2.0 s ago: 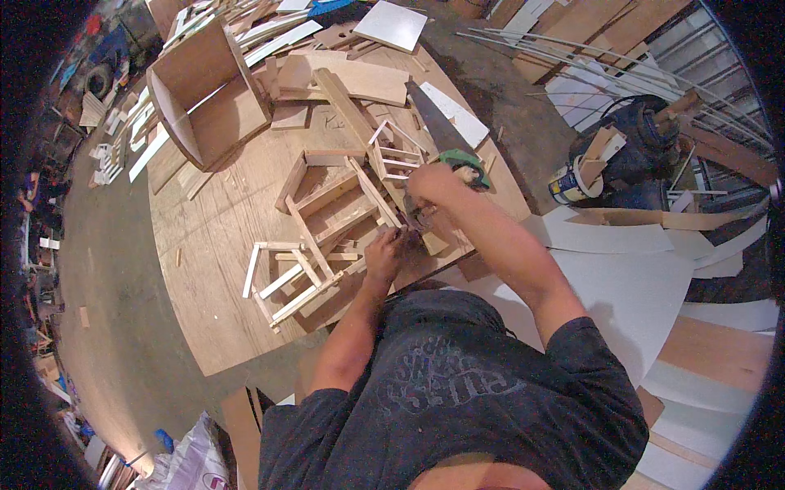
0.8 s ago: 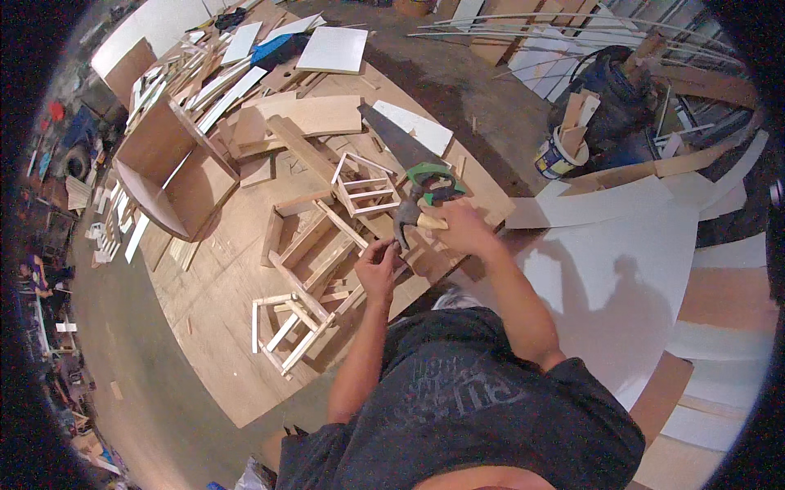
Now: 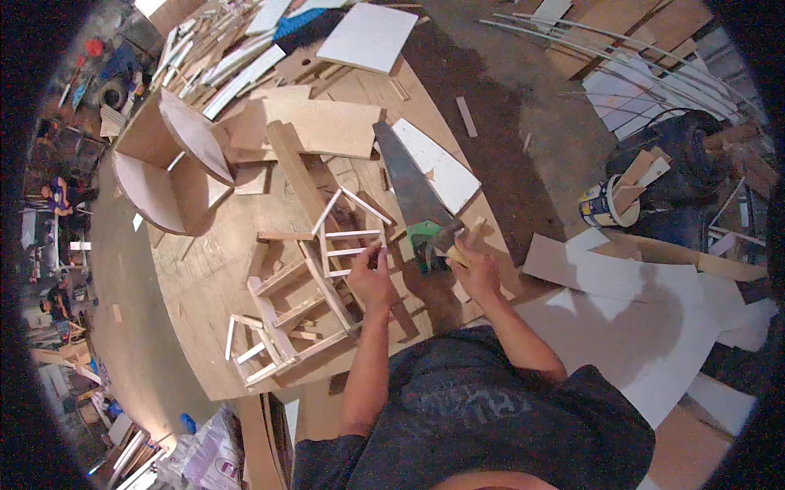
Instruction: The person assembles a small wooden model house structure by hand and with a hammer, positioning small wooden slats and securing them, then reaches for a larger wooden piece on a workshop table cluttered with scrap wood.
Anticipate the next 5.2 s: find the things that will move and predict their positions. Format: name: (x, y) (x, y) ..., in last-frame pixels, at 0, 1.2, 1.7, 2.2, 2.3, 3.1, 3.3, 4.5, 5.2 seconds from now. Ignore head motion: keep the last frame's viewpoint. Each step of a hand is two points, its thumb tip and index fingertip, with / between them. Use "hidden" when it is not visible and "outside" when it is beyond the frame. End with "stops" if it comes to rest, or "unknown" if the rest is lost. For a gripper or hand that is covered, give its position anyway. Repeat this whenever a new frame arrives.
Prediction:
claw hammer with wooden handle: (453, 247) (472, 215) stops
small house-shaped slat frame: (351, 235) (351, 235) (351, 235) (352, 233) (353, 233) (349, 231) (332, 243) (319, 268) (319, 263)
left hand: (383, 252)/(377, 246) (395, 236)/(392, 231) (369, 244)/(362, 235) (342, 248)/(335, 240) (342, 251)/(336, 243) (323, 304)/(320, 295) (312, 313)/(311, 304) (336, 315)/(334, 307) (304, 294)/(292, 286)
right hand: (446, 264)/(452, 241) (469, 222)/(479, 202) (380, 245)/(377, 238) (368, 216)/(370, 210) (367, 216)/(370, 210) (369, 268)/(375, 238) (351, 284)/(358, 253) (382, 314)/(386, 303) (355, 273)/(372, 246)

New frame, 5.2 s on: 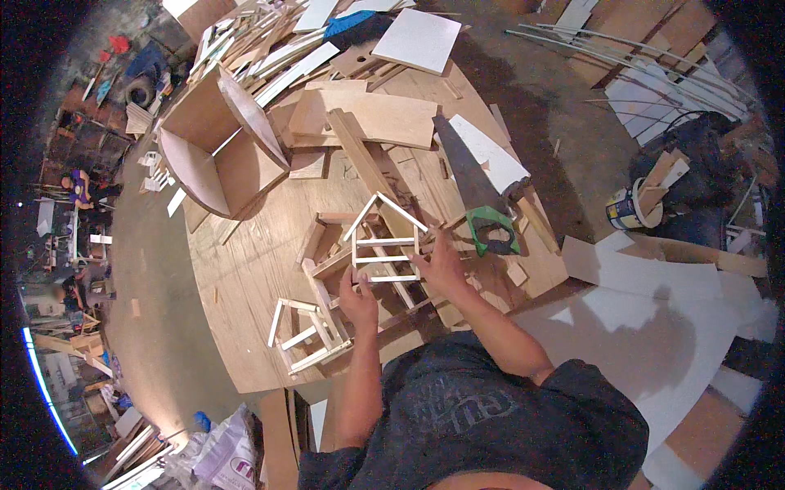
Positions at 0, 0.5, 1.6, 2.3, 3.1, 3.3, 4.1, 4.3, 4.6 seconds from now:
small house-shaped slat frame: (385, 243) (429, 205) (453, 201) stops
large wooden model house with side wing: (336, 272) (336, 272) (336, 272) (325, 278) (319, 280) (324, 275) (321, 279) stops
long wooden beam: (370, 178) (370, 178) (370, 178) (370, 178) (393, 200) (392, 190) (373, 202) (376, 216) (376, 216)
small clear plastic container: (426, 295) (426, 295) (426, 295) (427, 288) (395, 320) stops
left hand: (364, 276)/(350, 267) (406, 252)/(397, 241) (409, 321)/(395, 281) (378, 322)/(366, 286) (391, 291)/(381, 273) (397, 278)/(389, 264) (368, 297)/(359, 284) (338, 315)/(331, 299) (294, 327)/(290, 316)
right hand: (415, 256)/(433, 230) (461, 223)/(467, 206) (440, 276)/(442, 265) (423, 307)/(429, 292) (438, 273)/(445, 257) (428, 260)/(437, 241) (400, 277)/(408, 259) (373, 290)/(381, 273) (350, 321)/(356, 309)

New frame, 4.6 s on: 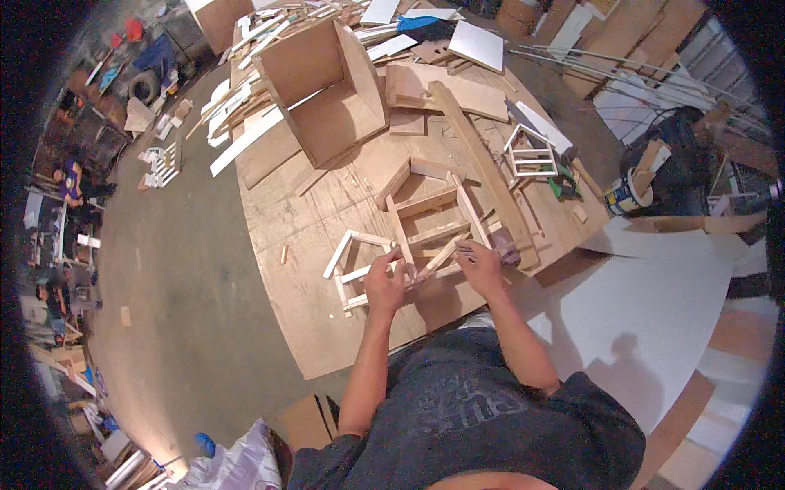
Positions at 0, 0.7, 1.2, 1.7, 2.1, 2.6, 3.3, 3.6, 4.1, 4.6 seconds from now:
small house-shaped slat frame: (531, 153) (531, 153) (531, 153) (531, 153) (522, 161) (513, 199) (502, 208) stops
left hand: (402, 262)/(396, 251) (429, 262)/(426, 252) (485, 243)/(482, 235) (497, 215)/(497, 207) (489, 223)/(488, 214) (479, 269)/(463, 237) (483, 259)/(473, 226) (490, 251)/(471, 227) (488, 253)/(473, 228) (483, 242)/(456, 223)
right hand: (458, 254)/(462, 243) (482, 261)/(486, 252) (529, 228)/(530, 219) (542, 180)/(548, 178) (537, 176)/(541, 178) (533, 221)/(536, 222) (522, 225)/(525, 223) (527, 223)/(522, 219) stops

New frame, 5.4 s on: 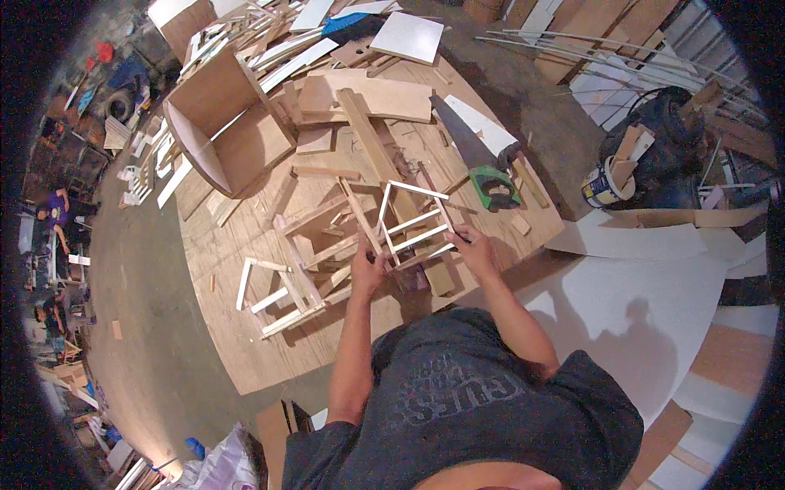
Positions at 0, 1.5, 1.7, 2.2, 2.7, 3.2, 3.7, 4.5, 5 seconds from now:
left hand: (384, 254)/(357, 225) (384, 253)/(367, 239) (382, 259)/(368, 245) (381, 274)/(371, 256) (322, 313)/(314, 295) (250, 341)/(246, 329) (224, 336)/(223, 324) (161, 324)/(164, 316) (150, 277)/(152, 269)
right hand: (448, 236)/(453, 230) (448, 234)/(446, 229) (444, 240)/(442, 232) (452, 253)/(456, 239) (367, 300)/(371, 287) (293, 339)/(297, 328) (260, 334)/(266, 326) (203, 349)/(211, 344) (179, 291)/(187, 286)

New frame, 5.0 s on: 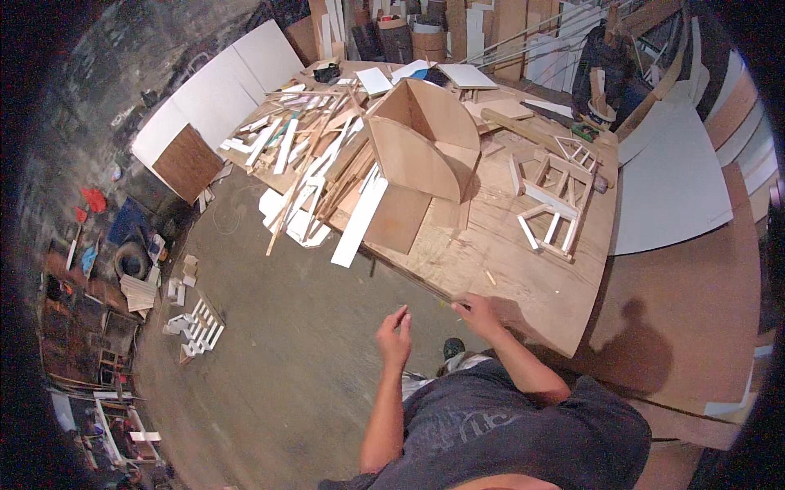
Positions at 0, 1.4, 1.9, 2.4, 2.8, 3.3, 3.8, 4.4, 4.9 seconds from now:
bunch of long white strips: (359, 218) (359, 218) (366, 206) (364, 191) (354, 181) (340, 170) (306, 149) (323, 170) (333, 175)
left hand: (407, 317)/(404, 308) (338, 279)/(334, 263) (346, 268)/(342, 258) (346, 271)/(344, 263) (338, 264)/(340, 253) (313, 244)/(315, 236) (289, 218)/(290, 205) (299, 254)/(296, 237) (308, 265)/(309, 247)
right hand: (455, 307)/(456, 300) (355, 273)/(364, 260) (356, 269)/(365, 259) (350, 277)/(369, 255) (344, 268)/(357, 245) (318, 256)/(324, 237) (304, 217)/(302, 206) (333, 214)/(352, 203) (338, 233)/(354, 216)

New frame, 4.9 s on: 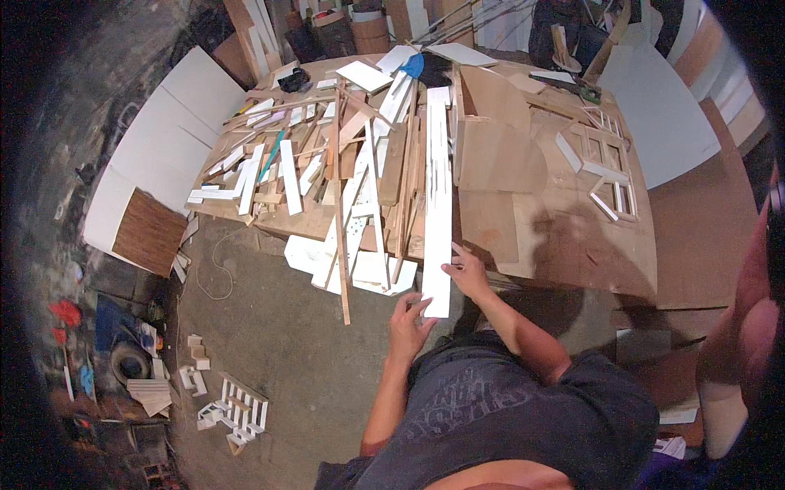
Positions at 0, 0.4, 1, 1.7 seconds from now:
bunch of long white strips: (438, 200) (436, 204) (424, 228) (423, 244)
left hand: (436, 320)/(431, 298) (442, 323)/(426, 298) (416, 354)/(392, 331) (414, 377)/(390, 352)
right hand: (443, 267)/(451, 240) (441, 279)/(447, 255) (433, 303)/(430, 286) (430, 310)/(420, 302)

